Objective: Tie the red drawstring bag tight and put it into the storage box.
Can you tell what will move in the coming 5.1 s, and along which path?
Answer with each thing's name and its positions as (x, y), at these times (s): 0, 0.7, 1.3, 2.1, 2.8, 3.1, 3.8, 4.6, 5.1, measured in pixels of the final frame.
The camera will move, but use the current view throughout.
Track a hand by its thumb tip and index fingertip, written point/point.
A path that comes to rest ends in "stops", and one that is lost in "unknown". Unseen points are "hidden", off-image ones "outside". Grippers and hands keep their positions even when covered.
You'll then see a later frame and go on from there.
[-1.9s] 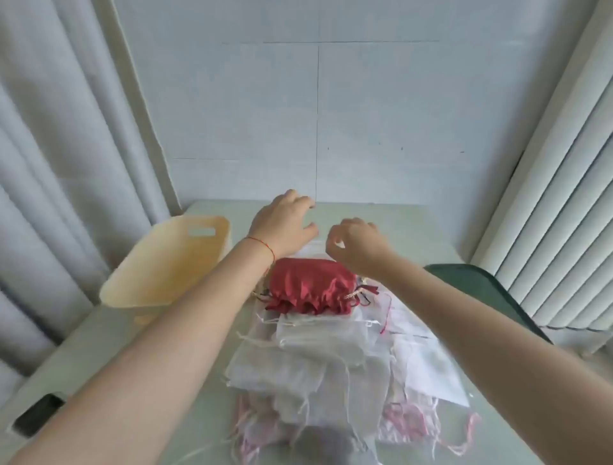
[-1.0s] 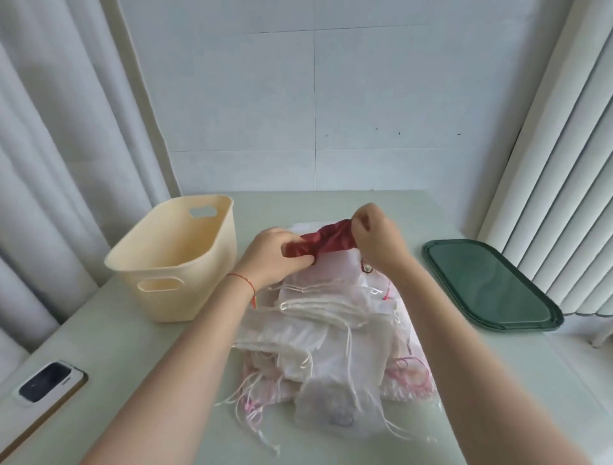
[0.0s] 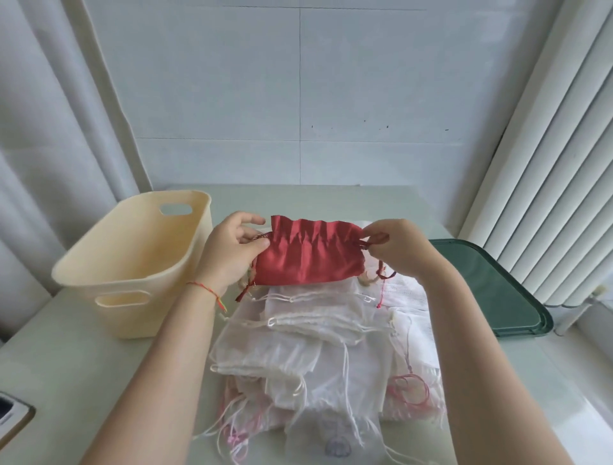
red satin drawstring bag: (310, 252) (311, 257) (328, 257) (322, 270) (314, 228) (316, 263) (308, 255) (312, 259) (312, 259)
left hand: (266, 240)/(266, 223) (248, 242)/(248, 250) (236, 236)/(239, 246) (240, 222)/(254, 228) (256, 220)/(265, 205) (283, 199)/(317, 242) (293, 261)/(297, 266) (294, 248)/(301, 253) (301, 253)/(306, 255)
right hand: (379, 247)/(358, 235) (384, 227)/(389, 238) (426, 233)/(424, 232) (387, 213)/(388, 236) (324, 269)/(321, 254) (305, 242)/(299, 211) (367, 204)/(366, 207) (330, 298)/(339, 305) (319, 298)/(328, 310)

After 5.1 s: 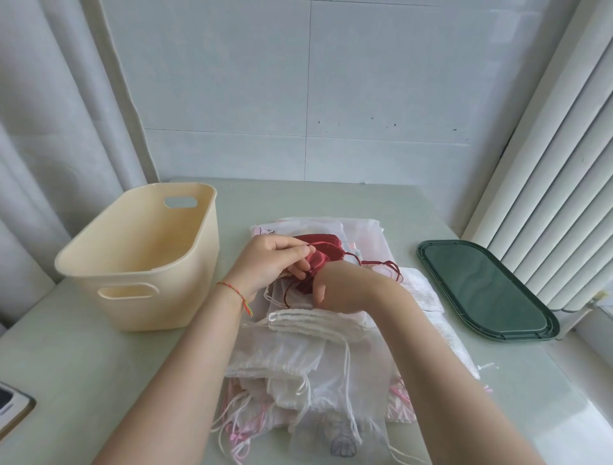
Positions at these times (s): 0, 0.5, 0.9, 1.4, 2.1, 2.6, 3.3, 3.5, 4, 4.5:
red satin drawstring bag: (318, 256) (315, 262) (316, 259) (327, 264) (316, 262) (319, 267) (318, 264) (319, 262) (311, 264) (322, 261)
left hand: (308, 250)/(312, 252) (314, 245)/(320, 265) (315, 257)/(314, 260) (299, 247)/(306, 261) (289, 241)/(297, 250) (303, 254)/(309, 263) (303, 258)/(308, 266) (306, 272)/(311, 265) (292, 246)/(297, 252) (296, 246)/(310, 247)
right hand: (324, 296)/(334, 309) (328, 239)/(328, 242) (327, 254)/(343, 267) (360, 215)/(367, 232) (363, 226)/(369, 204) (350, 240)/(343, 240) (385, 224)/(368, 219) (389, 216)/(371, 207) (328, 281)/(333, 273) (347, 269)/(347, 273)

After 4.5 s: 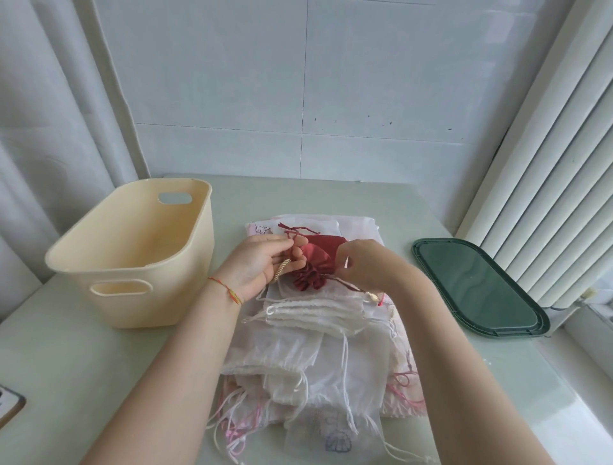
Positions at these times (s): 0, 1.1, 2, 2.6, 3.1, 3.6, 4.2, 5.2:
red satin drawstring bag: (318, 258) (327, 276) (318, 270) (314, 254) (309, 264) (312, 257) (314, 261) (312, 267)
left hand: (292, 243)/(305, 244) (331, 262)/(334, 279) (310, 246)/(313, 258) (291, 233)/(302, 244) (304, 242)/(315, 250) (306, 244)/(314, 246) (313, 262)/(317, 252) (307, 255)/(307, 247)
right hand: (343, 267)/(343, 271) (322, 233)/(322, 248) (317, 249)/(325, 254) (353, 253)/(363, 274) (321, 258)/(312, 243) (317, 255)/(317, 262) (332, 252)/(322, 252) (310, 259)/(310, 262)

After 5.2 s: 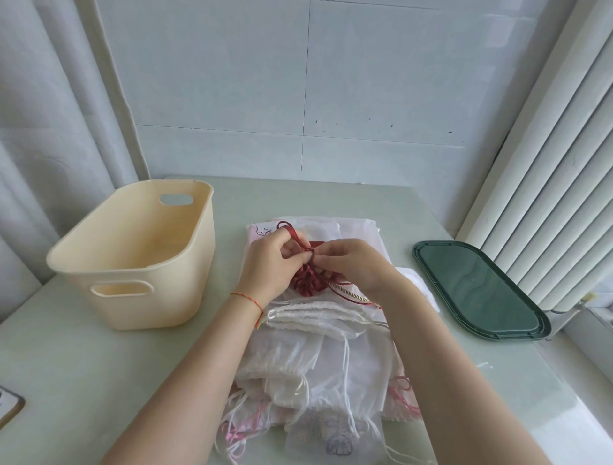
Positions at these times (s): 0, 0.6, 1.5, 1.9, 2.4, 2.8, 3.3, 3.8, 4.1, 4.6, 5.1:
red satin drawstring bag: (313, 268) (320, 262) (314, 259) (313, 256) (318, 253) (317, 259) (313, 265) (322, 264) (311, 269) (307, 263) (309, 262)
left hand: (308, 256)/(308, 249) (306, 265)/(305, 266) (292, 251)/(288, 268) (257, 245)/(246, 218) (308, 258)/(302, 265) (304, 245)/(297, 267) (312, 245)/(319, 248) (320, 256)/(325, 265) (304, 250)/(306, 261) (304, 249)/(305, 261) (306, 248)/(313, 260)
right hand: (311, 260)/(311, 264) (357, 252)/(356, 251) (332, 252)/(336, 261) (334, 267)/(331, 269) (333, 257)/(327, 260) (333, 261)/(322, 263) (320, 267)/(331, 274) (337, 209)/(326, 193) (314, 256)/(303, 251) (315, 256)/(310, 250) (322, 251)/(315, 252)

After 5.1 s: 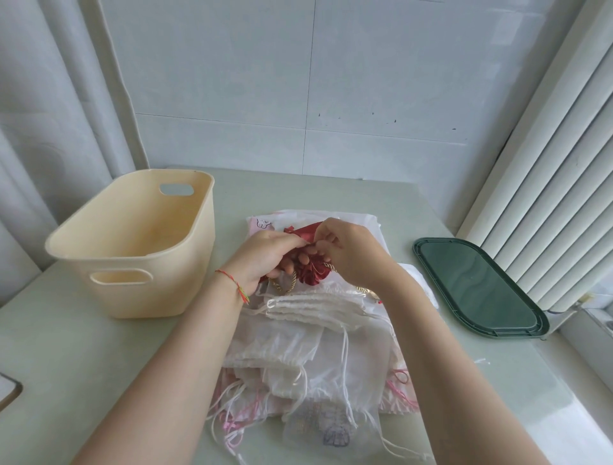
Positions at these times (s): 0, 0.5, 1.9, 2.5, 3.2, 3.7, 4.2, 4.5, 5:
red satin drawstring bag: (309, 255) (305, 246) (311, 260) (317, 252) (321, 248) (327, 250) (327, 250) (326, 255) (328, 243)
left hand: (307, 242)/(314, 254) (299, 240)/(302, 237) (309, 239)/(304, 252) (312, 237)/(314, 228) (319, 240)/(318, 232) (316, 241)/(311, 248) (315, 230)/(304, 250) (307, 243)/(283, 259) (323, 261)/(318, 220)
right hand: (323, 244)/(316, 246) (319, 243)/(318, 239) (324, 237)/(316, 239) (323, 245)/(322, 248) (326, 237)/(325, 243) (336, 236)/(326, 233) (337, 228)/(344, 234) (348, 232)/(356, 239) (350, 212)/(347, 221)

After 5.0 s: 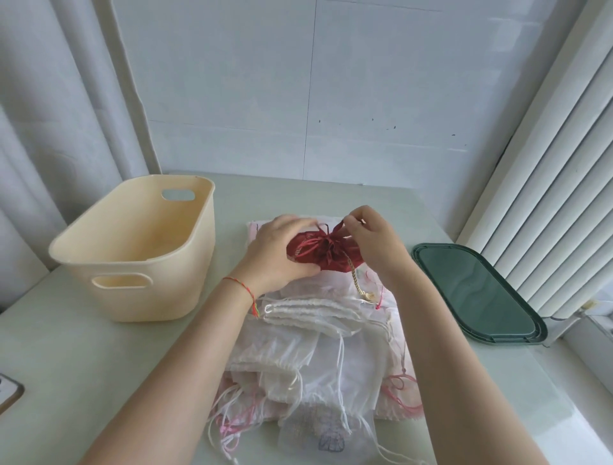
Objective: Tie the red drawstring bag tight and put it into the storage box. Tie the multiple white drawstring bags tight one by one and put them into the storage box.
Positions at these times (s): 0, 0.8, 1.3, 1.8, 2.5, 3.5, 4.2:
red satin drawstring bag: (325, 249) (235, 182) (110, 96) (186, 214) hidden (203, 247) (203, 247)
cream plastic storage box: (137, 247) (137, 247) (177, 248) (200, 240) (190, 235) stops
left hand: (320, 267)/(316, 226) (118, 203)/(129, 199) (136, 222)/(146, 211) (146, 213)/(154, 192) (234, 234)/(234, 220) (319, 322)/(320, 299) (365, 267)/(376, 275)
right hand: (347, 219)/(344, 227) (268, 168)/(249, 138) (163, 110)/(159, 83) (217, 183)/(213, 191) (254, 203)/(252, 209) (337, 267)/(344, 276) (396, 307)/(392, 282)

